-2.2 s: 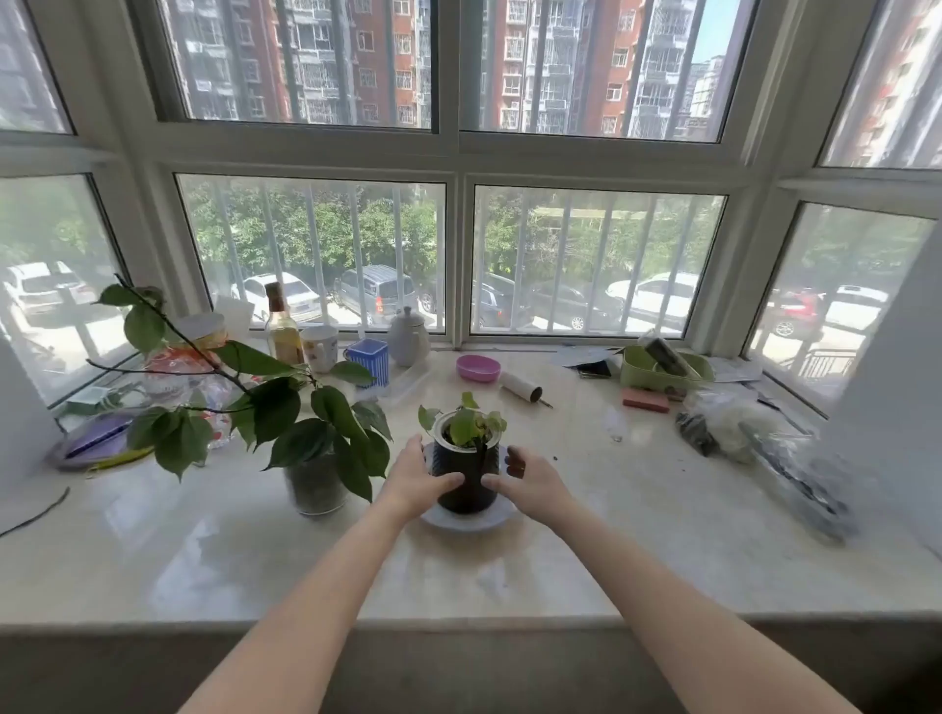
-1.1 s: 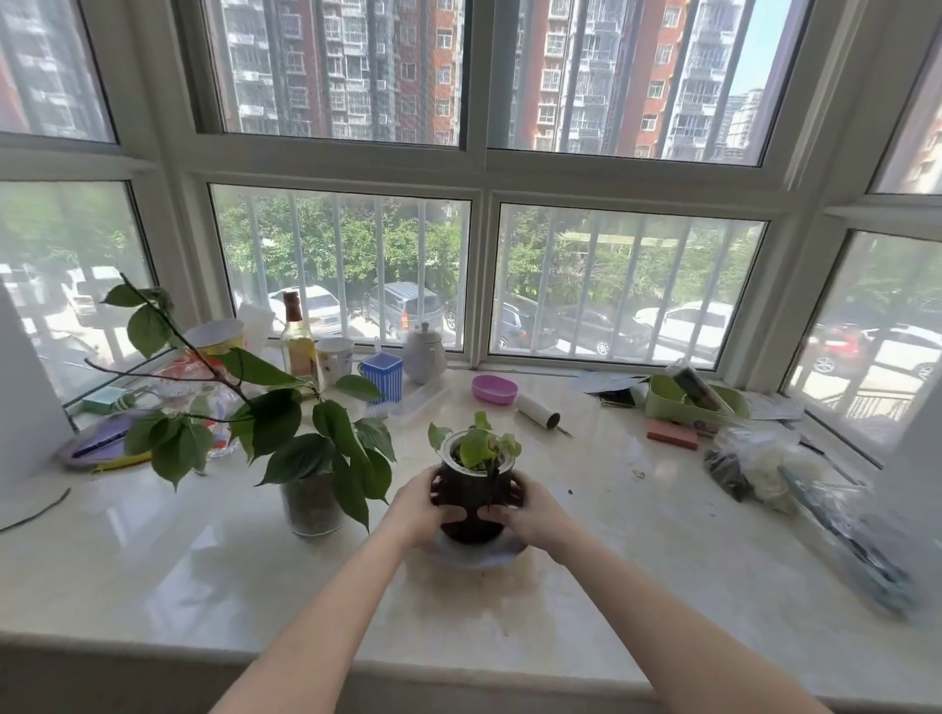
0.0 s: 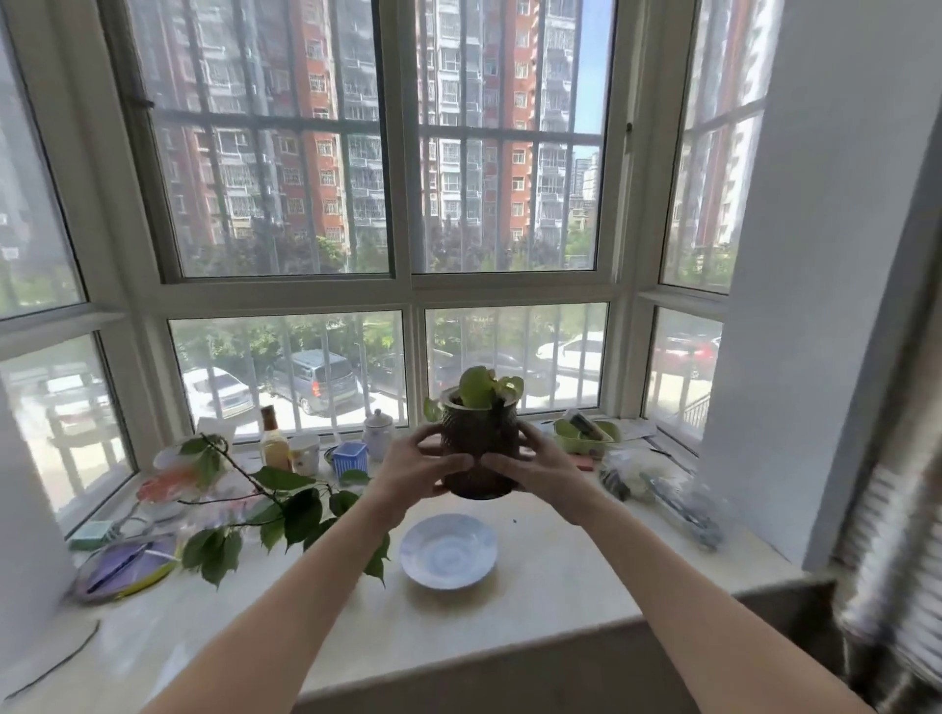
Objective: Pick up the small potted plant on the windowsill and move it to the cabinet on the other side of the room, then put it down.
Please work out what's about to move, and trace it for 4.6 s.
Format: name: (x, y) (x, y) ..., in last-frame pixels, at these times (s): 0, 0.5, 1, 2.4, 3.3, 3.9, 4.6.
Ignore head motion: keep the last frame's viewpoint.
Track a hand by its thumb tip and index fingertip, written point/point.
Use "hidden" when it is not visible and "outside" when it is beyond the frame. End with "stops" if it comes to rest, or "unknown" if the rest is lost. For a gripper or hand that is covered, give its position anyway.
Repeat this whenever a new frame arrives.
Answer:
small plant in dark textured pot: (480, 440) (551, 427) (802, 462) hidden hidden hidden hidden
left hand: (471, 467)/(457, 433) (544, 457)/(521, 413) (789, 499)/(742, 434) unknown
right hand: (480, 460)/(490, 423) (552, 453)/(568, 406) (805, 496)/(836, 441) unknown

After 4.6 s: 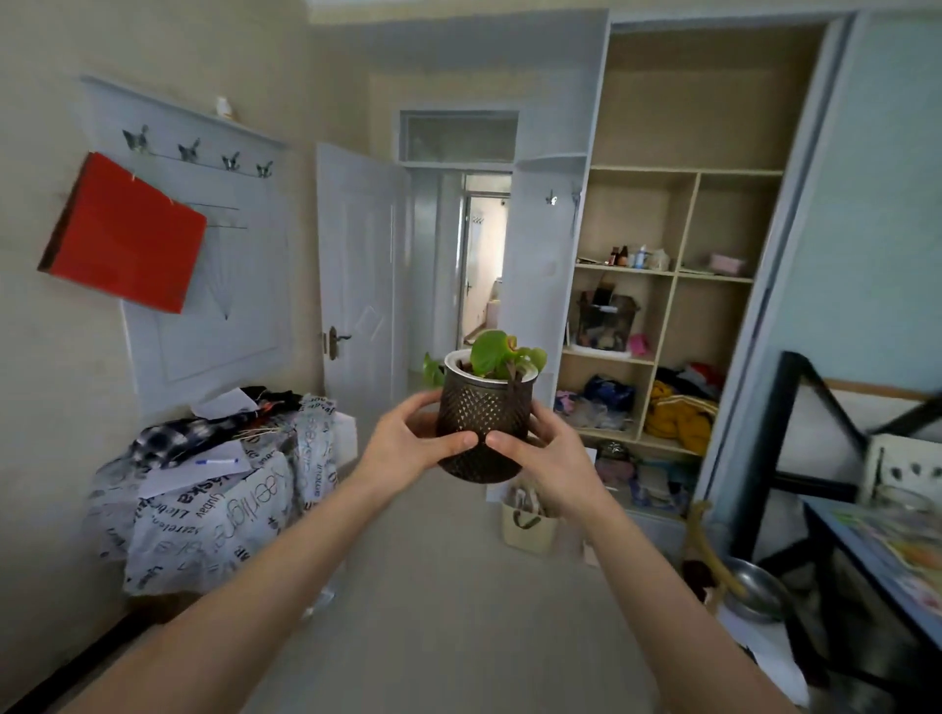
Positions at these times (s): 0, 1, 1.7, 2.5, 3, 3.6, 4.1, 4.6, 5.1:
small plant in dark textured pot: (486, 414) (541, 351) (505, 315) (489, 296) (469, 292) (457, 282) (464, 278) stops
left hand: (470, 444)/(451, 397) (539, 365)/(517, 342) (500, 322)/(491, 308) (487, 301)/(477, 292) (466, 297)/(458, 289) (452, 287)/(449, 279) (461, 282)/(456, 275) stops
right hand: (490, 440)/(503, 396) (544, 364)/(553, 339) (505, 324)/(516, 306) (490, 303)/(496, 291) (470, 295)/(476, 287) (456, 285)/(463, 276) (464, 280)/(469, 272) stops

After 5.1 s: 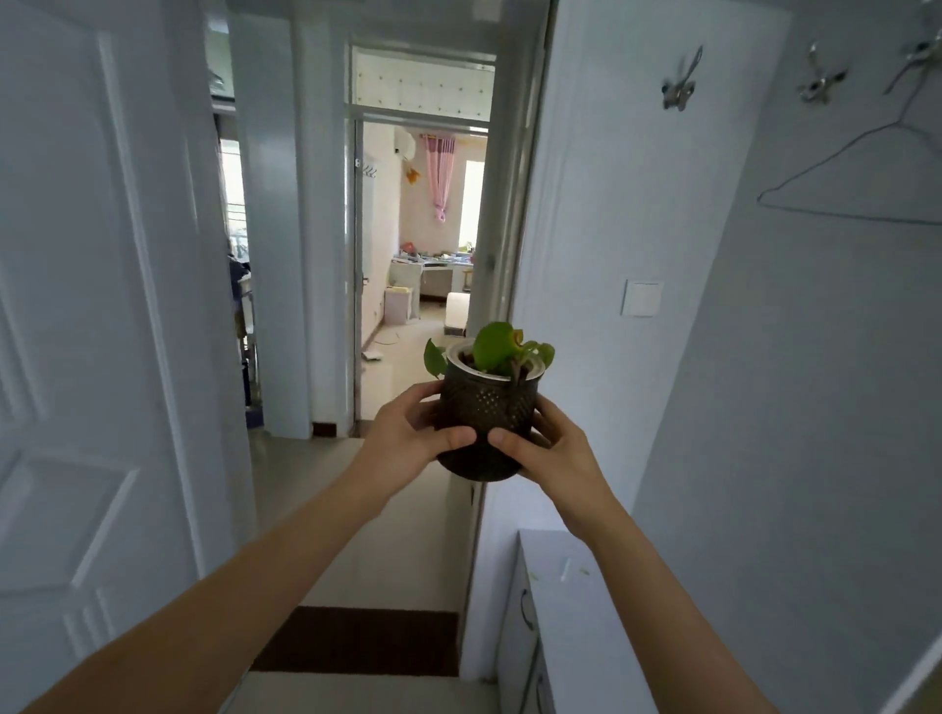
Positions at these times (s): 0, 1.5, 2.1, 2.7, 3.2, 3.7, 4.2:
small plant in dark textured pot: (487, 409) (628, 351) (701, 392) (662, 385) (630, 405) (662, 444) (657, 521)
left hand: (470, 436)/(450, 384) (624, 374)/(631, 344) (691, 417)/(707, 386) (671, 417)/(687, 387) (634, 433)/(659, 407) (666, 472)/(685, 442) (652, 544)/(674, 517)
right hand: (492, 433)/(509, 386) (625, 368)/(660, 352) (701, 420)/(746, 404) (661, 408)/(704, 395) (635, 435)/(673, 420) (671, 480)/(712, 466) (661, 558)/(697, 542)

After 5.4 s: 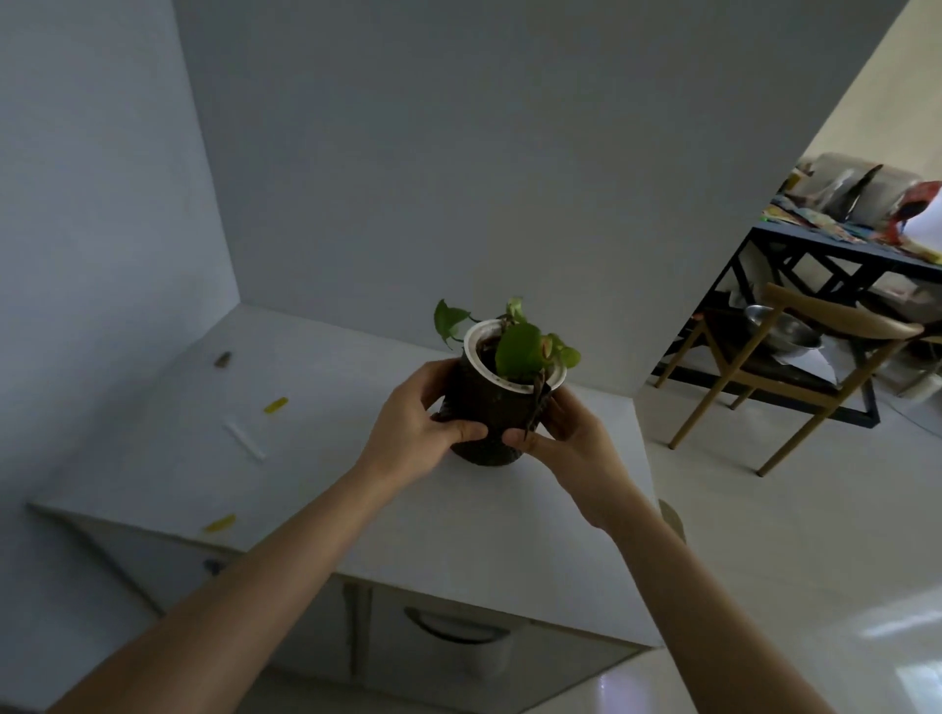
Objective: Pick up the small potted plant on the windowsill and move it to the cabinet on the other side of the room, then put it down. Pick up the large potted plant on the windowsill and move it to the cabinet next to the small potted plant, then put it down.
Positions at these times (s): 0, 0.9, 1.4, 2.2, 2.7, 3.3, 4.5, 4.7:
small plant in dark textured pot: (497, 395) (485, 418) (478, 428) (478, 428) (478, 428) (478, 428) hidden hidden
left hand: (484, 429)/(466, 364) (469, 455)/(457, 386) (503, 292)/(470, 211) unknown
right hand: (507, 441)/(523, 380) (496, 462)/(512, 399) (607, 345)/(645, 284) unknown

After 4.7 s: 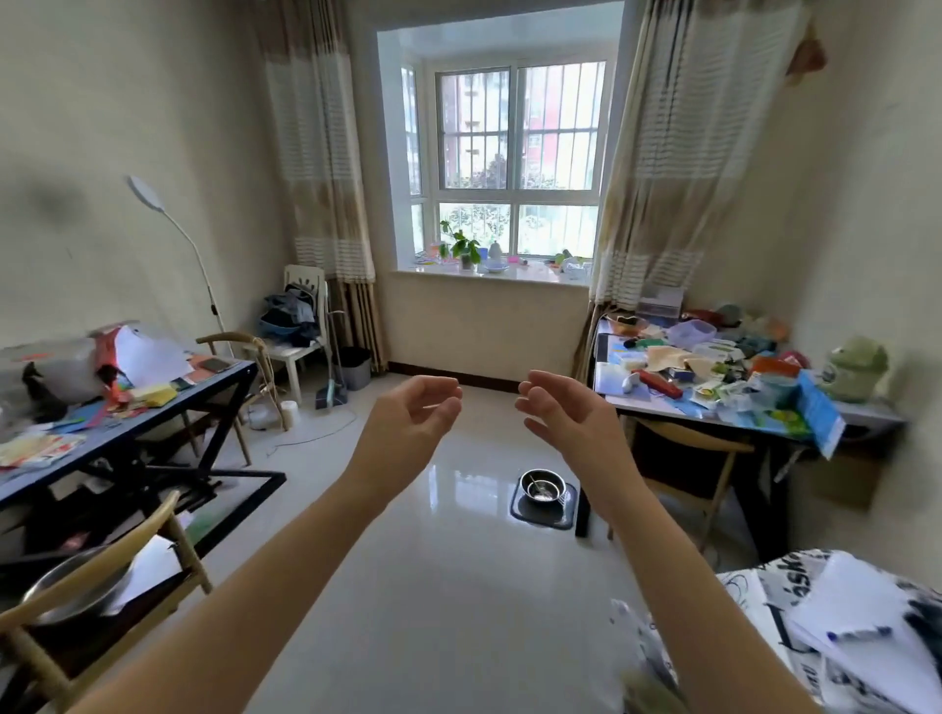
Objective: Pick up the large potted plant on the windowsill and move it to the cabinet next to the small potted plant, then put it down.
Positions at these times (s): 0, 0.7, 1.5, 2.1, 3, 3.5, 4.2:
left hand: (456, 401)/(458, 383) (412, 295)/(413, 284) (437, 247)/(439, 241) (417, 226)/(420, 222) (426, 213)/(428, 211) stops
right hand: (533, 390)/(528, 377) (471, 294)/(469, 285) (488, 249)/(486, 243) (456, 231)/(454, 226) (455, 218)/(454, 213) (453, 215)/(453, 212) (452, 210)/(450, 207)

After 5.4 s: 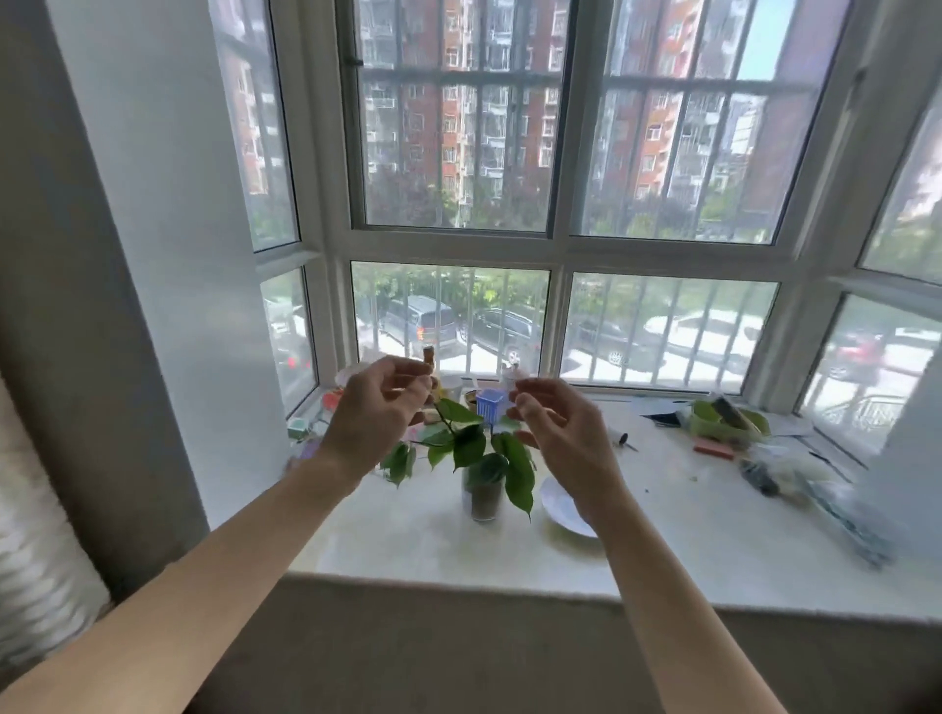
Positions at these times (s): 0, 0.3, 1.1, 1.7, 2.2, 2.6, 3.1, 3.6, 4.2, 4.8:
large leafy plant in clear pot: (484, 481) (484, 481) (484, 481) (484, 481) (483, 481) (483, 480) (485, 452) (480, 401) (434, 347) (436, 347)
left hand: (422, 383)/(429, 373) (417, 399)/(422, 389) (449, 466)/(448, 460) (466, 497)/(456, 483) (473, 495)/(463, 469) (474, 498)/(473, 476) (476, 469)/(473, 447) (469, 422)/(467, 401) (423, 371)/(418, 347) (421, 371)/(423, 347)
right hand: (522, 399)/(516, 388) (501, 421)/(497, 412) (497, 487)/(502, 480) (493, 511)/(511, 496) (483, 504)/(488, 484) (482, 502)/(489, 485) (483, 471)/(489, 453) (479, 423)/(484, 406) (437, 371)/(444, 354) (441, 375)/(449, 358)

